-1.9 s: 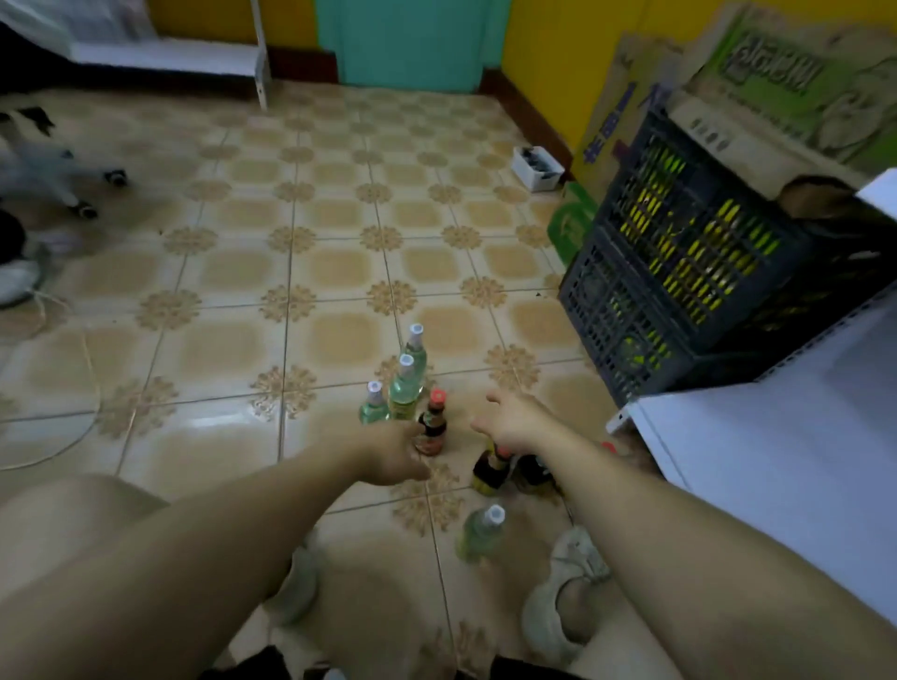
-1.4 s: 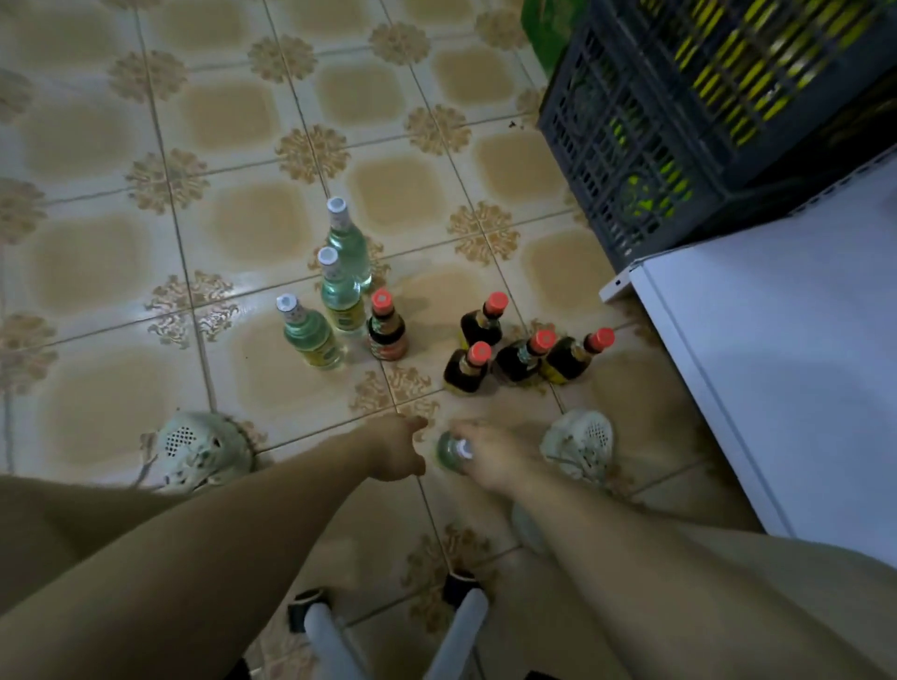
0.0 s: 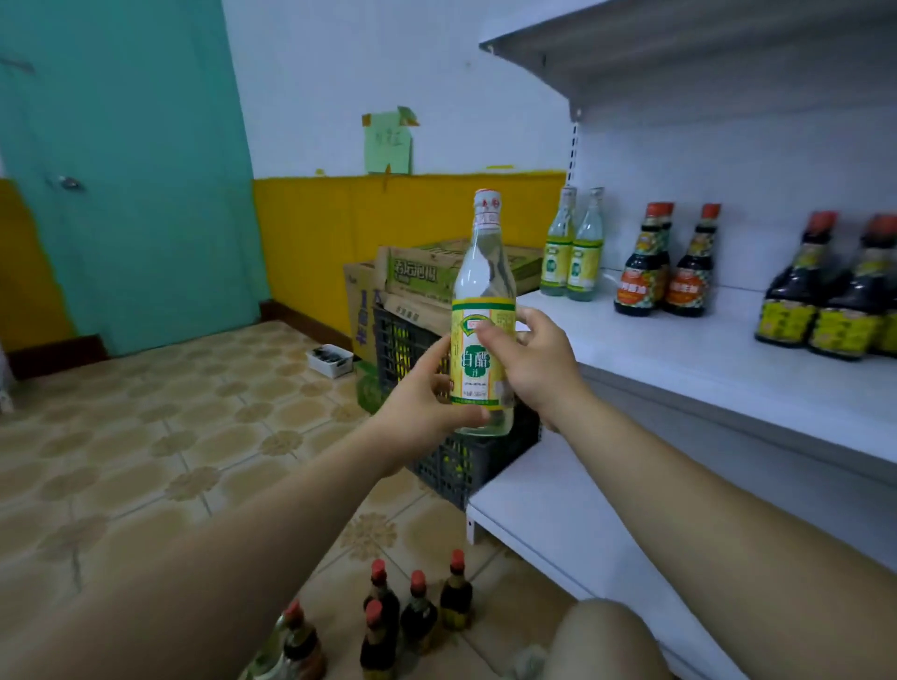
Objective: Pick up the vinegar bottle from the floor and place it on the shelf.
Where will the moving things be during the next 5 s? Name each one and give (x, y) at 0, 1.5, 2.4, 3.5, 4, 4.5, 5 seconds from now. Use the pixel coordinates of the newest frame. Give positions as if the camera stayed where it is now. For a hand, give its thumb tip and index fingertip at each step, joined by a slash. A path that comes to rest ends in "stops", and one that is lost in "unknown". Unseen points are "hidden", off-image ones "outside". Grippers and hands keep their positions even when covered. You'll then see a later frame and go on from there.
clear white vinegar bottle: (484, 325) (570, 254) (541, 246) stops
left hand: (492, 419)/(468, 336) (540, 312)/(527, 303) (540, 312)/(530, 301) (461, 373)/(453, 338) (309, 513)/(297, 470) (207, 641)/(181, 620) outside
right hand: (473, 323)/(490, 317) (558, 263)/(588, 231) (529, 250)/(564, 225) (474, 311)/(503, 293) (333, 440)/(357, 407) (241, 570)/(258, 558) (209, 657)/(215, 646)

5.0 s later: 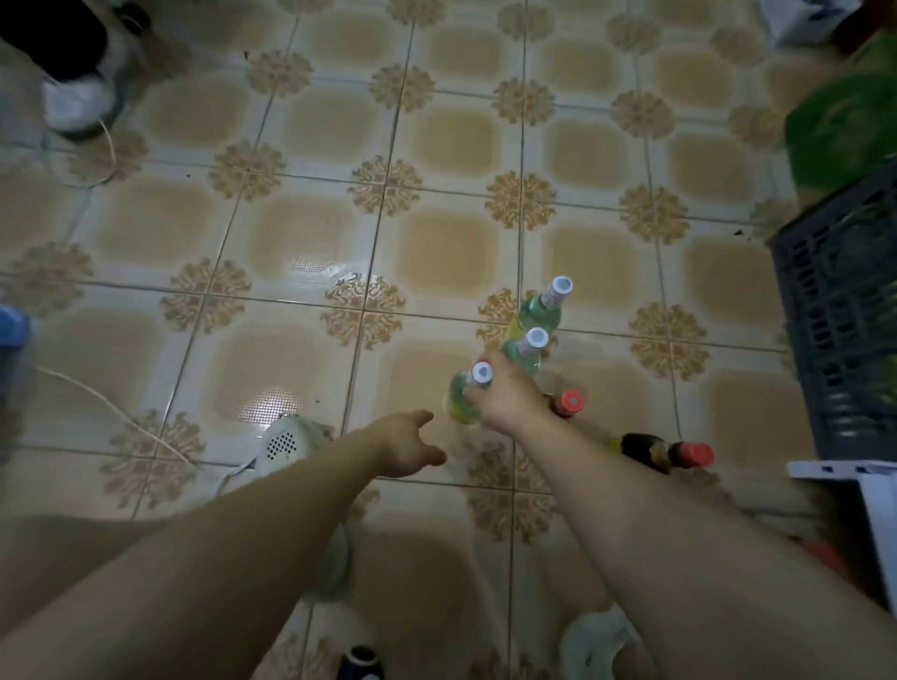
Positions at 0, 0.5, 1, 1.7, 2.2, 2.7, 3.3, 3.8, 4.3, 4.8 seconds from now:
clear white vinegar bottle: (468, 391) (492, 417) hidden hidden hidden hidden hidden hidden hidden hidden
left hand: (445, 451)/(426, 406) (471, 475)/(434, 366) unknown
right hand: (465, 385)/(475, 375) (527, 361)/(542, 335) unknown

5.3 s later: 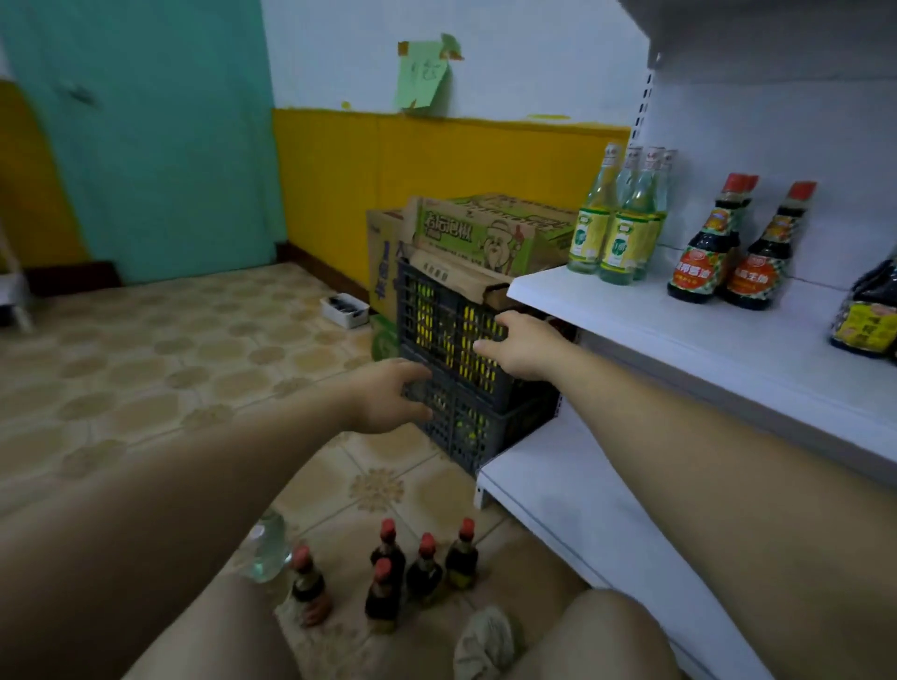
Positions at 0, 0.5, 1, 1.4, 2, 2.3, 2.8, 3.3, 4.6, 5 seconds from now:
soy sauce bottle with red label: (308, 587) (308, 587) (308, 587) (296, 583) (274, 548) (264, 455) (410, 315) (586, 272) (762, 279) (715, 259)
left hand: (435, 409)/(430, 367) (287, 520)/(276, 482) (258, 592)/(244, 571) (277, 603)/(261, 589) (273, 594)/(250, 532) (284, 500)/(256, 451) (415, 426)/(390, 332) (577, 371)/(556, 288) (661, 329)/(649, 307) (663, 321)/(647, 303)
right hand: (470, 338)/(498, 312) (326, 448)/(349, 416) (278, 541)/(288, 521) (284, 584)/(286, 548) (273, 494)/(278, 479) (237, 378)/(257, 363) (404, 248)/(425, 222) (590, 235)/(597, 213) (740, 284)/(793, 243) (696, 270)/(732, 244)

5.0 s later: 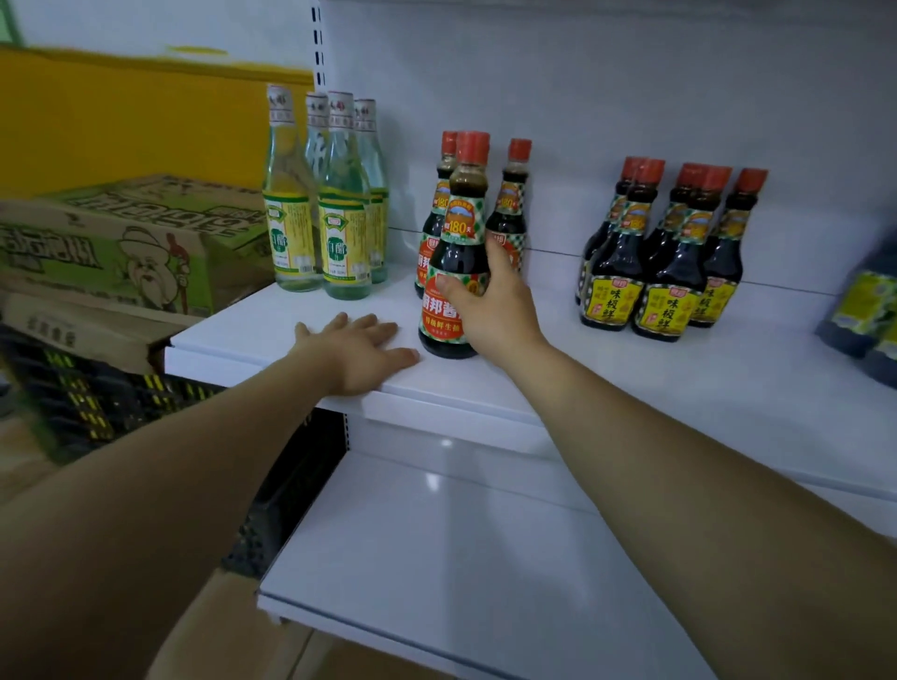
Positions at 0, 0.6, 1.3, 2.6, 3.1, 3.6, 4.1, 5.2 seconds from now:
soy sauce bottle with red label: (457, 255) (432, 237) (429, 246) stops
left hand: (418, 351)/(396, 321) (416, 348)/(397, 319) (344, 448)/(331, 364) outside outside outside unknown
right hand: (438, 275)/(471, 229) (414, 251)/(456, 216) (365, 319)/(412, 270) outside outside outside unknown

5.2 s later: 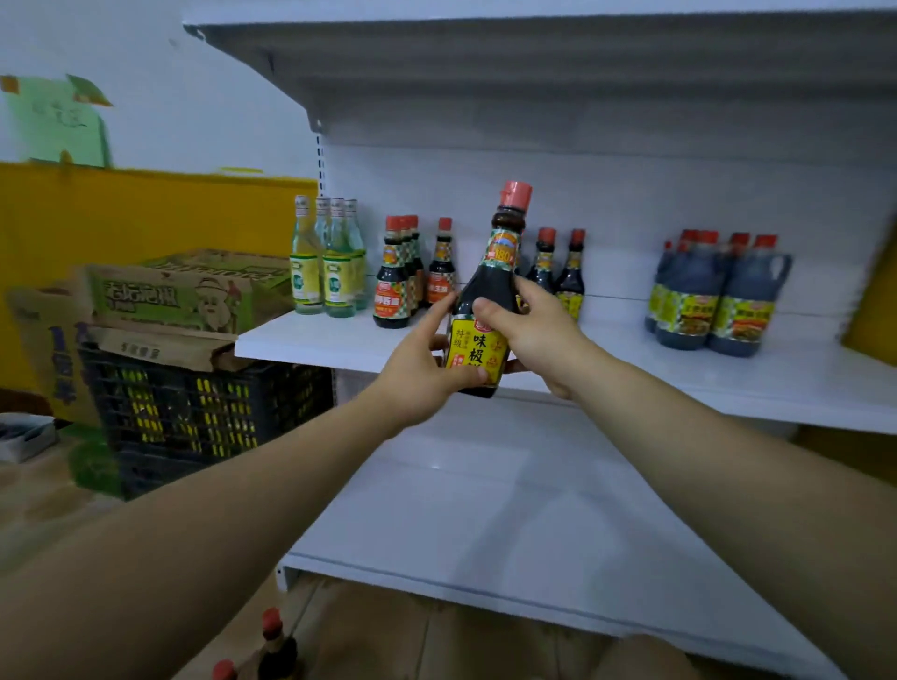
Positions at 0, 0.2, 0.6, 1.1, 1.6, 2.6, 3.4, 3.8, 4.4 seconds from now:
soy sauce bottle with yellow label: (488, 301) (544, 304) (601, 310) (587, 298) (576, 286) stops
left hand: (487, 371)/(459, 289) (534, 372)/(512, 295) (532, 370)/(518, 350) (553, 357)/(536, 342) (552, 359)/(536, 341) (532, 368)/(516, 354) (226, 537)/(204, 507) outside outside
right hand: (473, 299)/(481, 282) (531, 306)/(539, 291) (588, 314)/(601, 295) (577, 305)/(596, 290) (569, 296)/(587, 287) (545, 313)/(558, 303) (267, 434)/(289, 395) (101, 599)/(129, 549) outside/(138, 662)

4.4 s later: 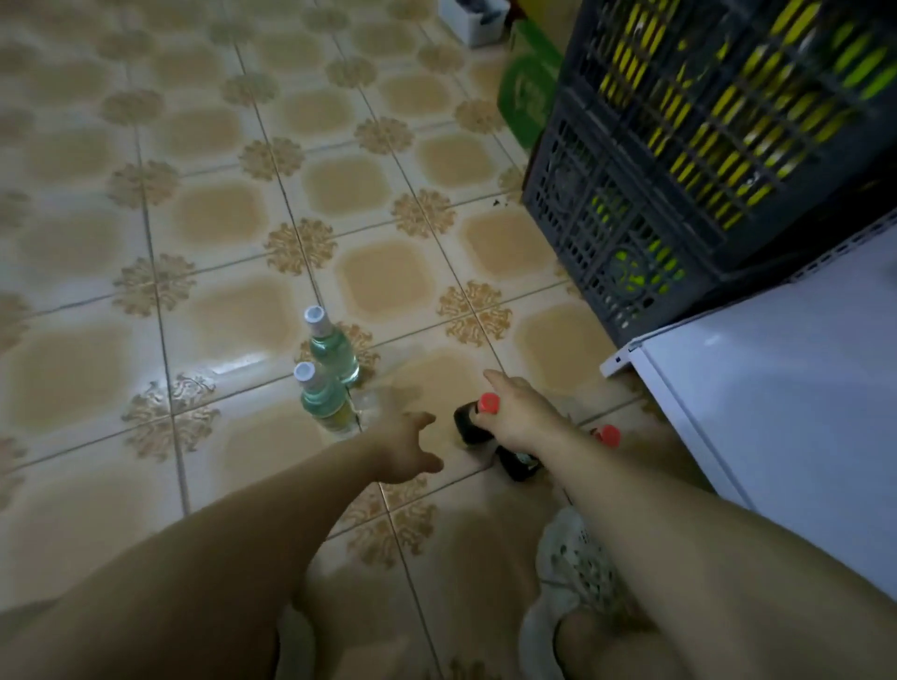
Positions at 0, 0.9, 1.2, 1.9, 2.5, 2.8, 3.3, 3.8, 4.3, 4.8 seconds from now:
soy sauce bottle with yellow label: (475, 419) (463, 379) hidden hidden hidden hidden hidden hidden hidden hidden
left hand: (445, 459)/(430, 407) (463, 458)/(426, 303) unknown
right hand: (476, 410)/(486, 368) (517, 265)/(519, 221) unknown

